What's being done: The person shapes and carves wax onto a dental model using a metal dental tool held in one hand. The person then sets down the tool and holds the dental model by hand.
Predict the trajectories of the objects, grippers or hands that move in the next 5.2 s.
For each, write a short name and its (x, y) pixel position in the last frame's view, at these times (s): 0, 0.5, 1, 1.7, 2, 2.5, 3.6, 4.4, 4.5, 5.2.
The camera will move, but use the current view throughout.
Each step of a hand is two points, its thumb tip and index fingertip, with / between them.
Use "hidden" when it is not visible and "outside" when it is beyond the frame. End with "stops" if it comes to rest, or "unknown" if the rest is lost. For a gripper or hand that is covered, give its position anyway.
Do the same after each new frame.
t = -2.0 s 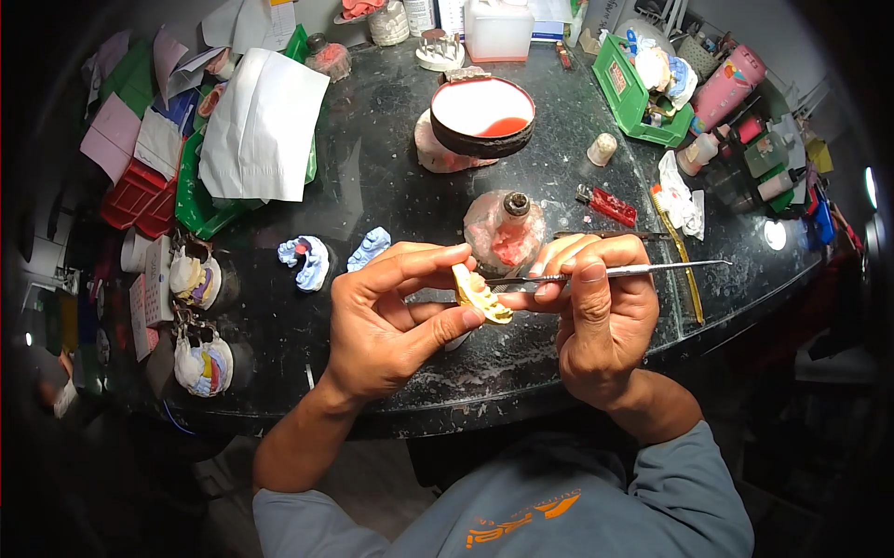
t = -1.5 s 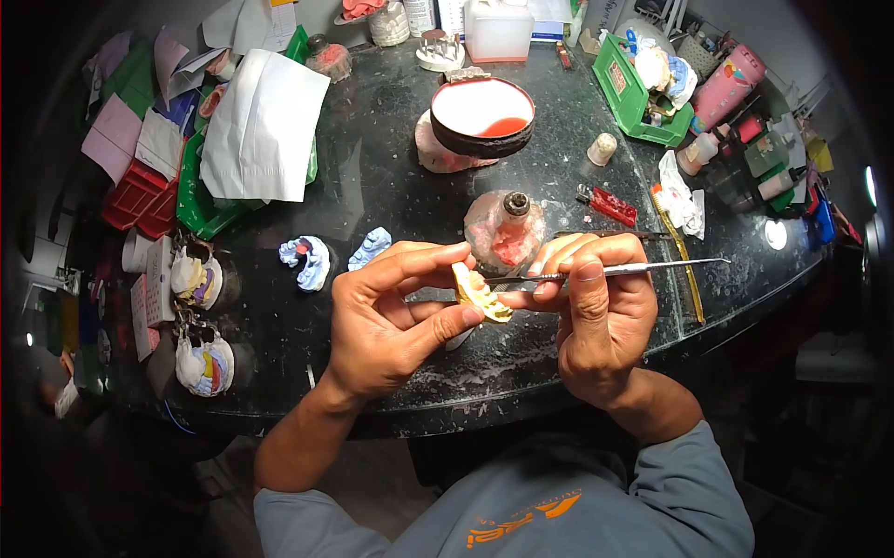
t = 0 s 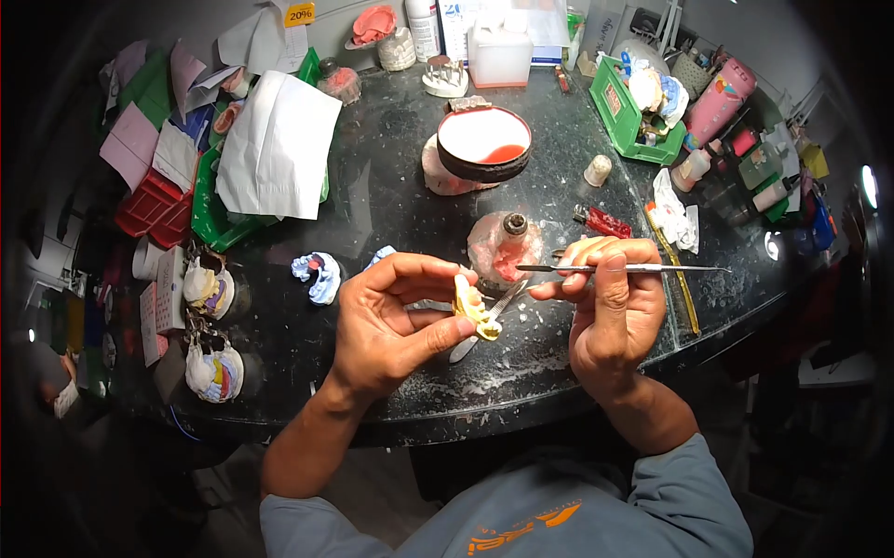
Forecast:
yellow dental model: (475, 308) (442, 282) (436, 266) (445, 257) (446, 257) (457, 278) (452, 285) (454, 287) (456, 289) (459, 298)
metal wax carving tool: (620, 268) (648, 258) (681, 204) (645, 236) (633, 240) (620, 255) (616, 123) (609, 263) (600, 268) (572, 285)
left hand: (466, 325)/(456, 267) (421, 284)/(429, 240) (415, 260)/(429, 220) (435, 264)/(435, 217) (454, 291)/(439, 220) (475, 308)/(450, 243) (476, 312)/(446, 253) (478, 318)/(448, 254) (479, 320)/(448, 254) (484, 328)/(451, 263)
right hand: (610, 259)/(597, 258) (631, 244)/(618, 247) (657, 195)/(645, 199) (629, 223)/(622, 229) (607, 234)/(606, 228) (595, 255)/(594, 242) (562, 120)/(566, 131) (594, 256)/(582, 250) (586, 264)/(574, 257) (557, 284)/(545, 274)

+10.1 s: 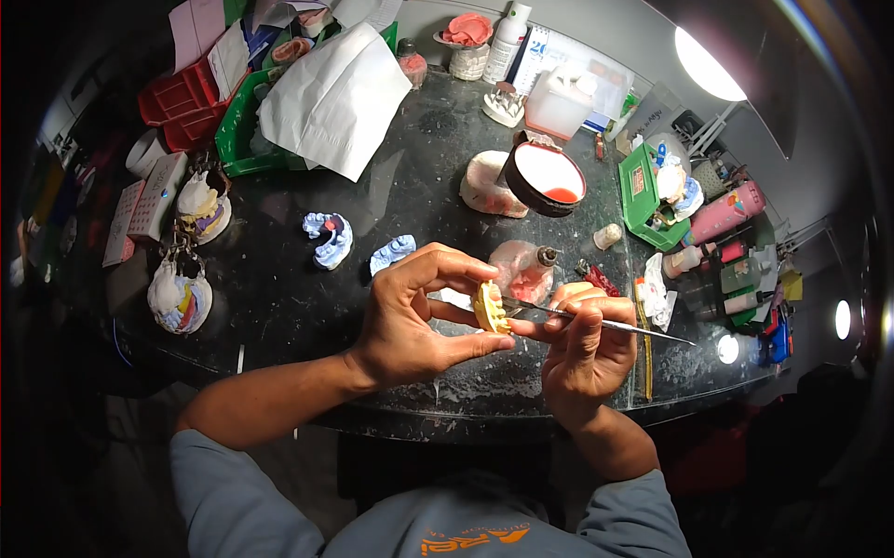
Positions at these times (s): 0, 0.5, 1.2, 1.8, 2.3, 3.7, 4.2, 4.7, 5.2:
yellow dental model: (490, 310) (490, 309) (489, 296) (484, 298) (481, 304) (479, 303) (485, 291) (483, 293) (476, 285)
metal wax carving tool: (596, 321) (598, 322) (608, 315) (571, 355) (558, 363) (558, 364) (609, 326) (582, 349) (592, 354)
left hand: (505, 342)/(497, 276) (505, 344)/(497, 275) (498, 338)/(497, 257) (484, 339)/(502, 259) (476, 341)/(505, 265) (472, 340)/(502, 263) (490, 333)/(499, 255) (484, 332)/(498, 254) (478, 320)/(490, 250)
right hand: (588, 316)/(579, 308) (590, 317)/(582, 305) (603, 310)/(595, 301) (549, 351)/(565, 330) (544, 355)/(553, 343) (546, 355)/(553, 340) (596, 308)/(602, 299) (565, 339)/(579, 322) (575, 338)/(586, 327)

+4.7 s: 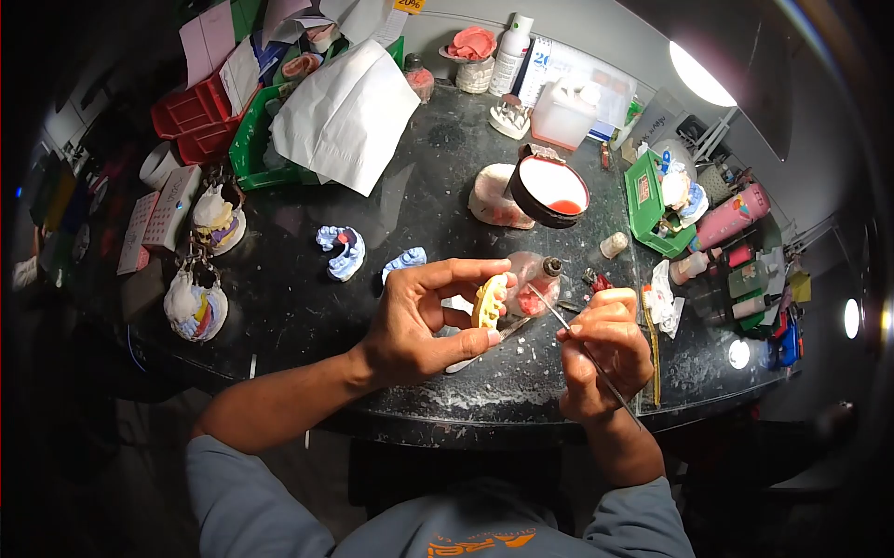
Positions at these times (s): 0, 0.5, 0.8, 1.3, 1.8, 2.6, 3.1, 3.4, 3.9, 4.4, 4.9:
yellow dental model: (490, 303) (484, 295) (482, 286) (487, 291) (498, 313) (497, 322) (496, 324) (496, 323) (486, 295) stops
metal wax carving tool: (585, 356) (596, 360) (594, 360) (613, 339) (565, 376) (566, 389) (561, 390) (561, 393) (603, 342) (574, 358) (586, 356)
left hand: (491, 340)/(504, 265) (486, 329)/(497, 261) (484, 318)/(493, 253) (488, 326)/(496, 257) (494, 351)/(511, 282) (488, 360)/(518, 292) (487, 361)/(519, 293) (485, 359)/(520, 292) (491, 334)/(502, 264) (496, 336)/(499, 265) (501, 339)/(503, 267)
right hand: (569, 346)/(582, 330) (579, 345)/(589, 334) (579, 348)/(587, 338) (593, 323)/(599, 312) (545, 356)/(559, 343) (549, 371)/(553, 359) (547, 373)/(548, 363) (553, 376)/(545, 365) (586, 319)/(592, 309) (555, 343)/(565, 330) (564, 335)/(577, 323)

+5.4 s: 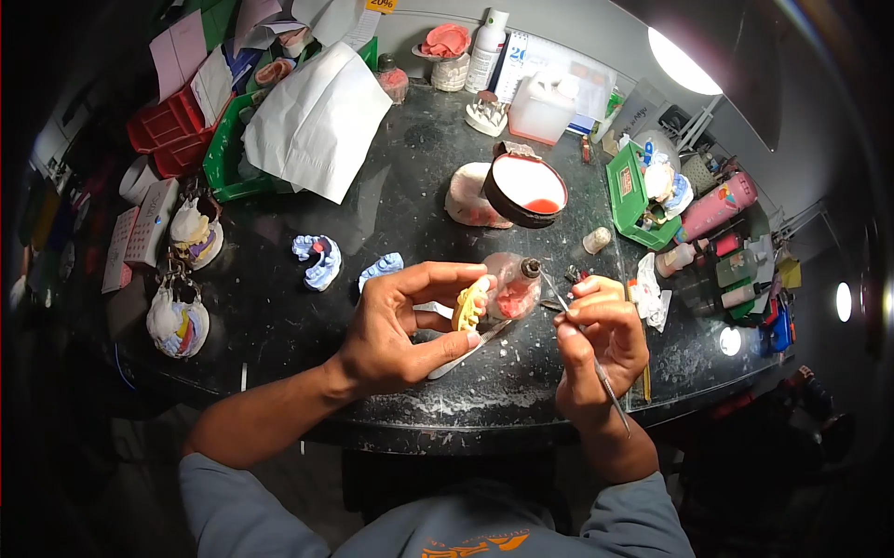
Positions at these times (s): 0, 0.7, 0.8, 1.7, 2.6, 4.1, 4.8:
yellow dental model: (472, 304) (473, 322) (473, 326) (473, 323) (467, 322) stops
metal wax carving tool: (585, 347) (552, 379) (550, 382) (547, 385) (536, 388) (523, 384) (530, 382)
left hand: (473, 341)/(482, 276) (469, 358)/(489, 293) (466, 359)/(489, 296) (467, 357)/(489, 292) (457, 357)/(484, 298) (448, 352)/(479, 288) (456, 355)/(483, 287)
right hand: (565, 330)/(574, 316) (534, 364)/(538, 351) (532, 366)/(537, 353) (532, 362)/(540, 354) (514, 365)/(521, 358) (505, 375)/(509, 364) (509, 370)/(518, 360)

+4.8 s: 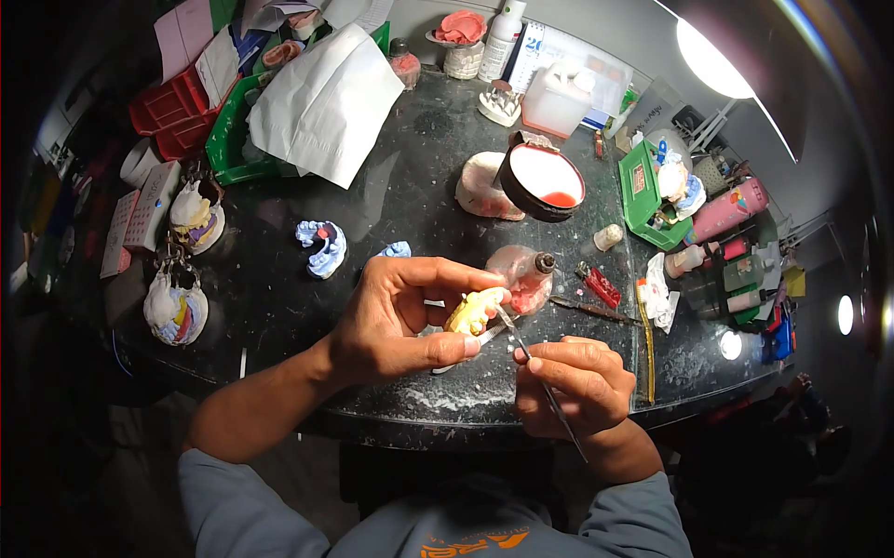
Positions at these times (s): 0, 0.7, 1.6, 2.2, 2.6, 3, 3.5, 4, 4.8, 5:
metal wax carving tool: (542, 382) (563, 371) (552, 374) (544, 373) (543, 373) (543, 373) (584, 361) (550, 366) (551, 382) (550, 381)
left hand: (467, 352)/(497, 282) (483, 347)/(478, 270) (480, 346)/(482, 269) (477, 348)/(485, 276) (476, 344)/(485, 277) (477, 344)/(487, 276) (478, 335)/(482, 265) (484, 337)/(478, 262) (478, 334)/(491, 282) (470, 336)/(489, 286)
right hand: (520, 369)/(532, 360) (541, 347)/(556, 340) (534, 354)/(544, 351) (529, 352)/(538, 353) (528, 354)/(537, 355) (528, 355)/(535, 353) (567, 327)/(578, 322) (533, 343)/(544, 340) (532, 354)/(543, 349) (534, 351)/(542, 353)

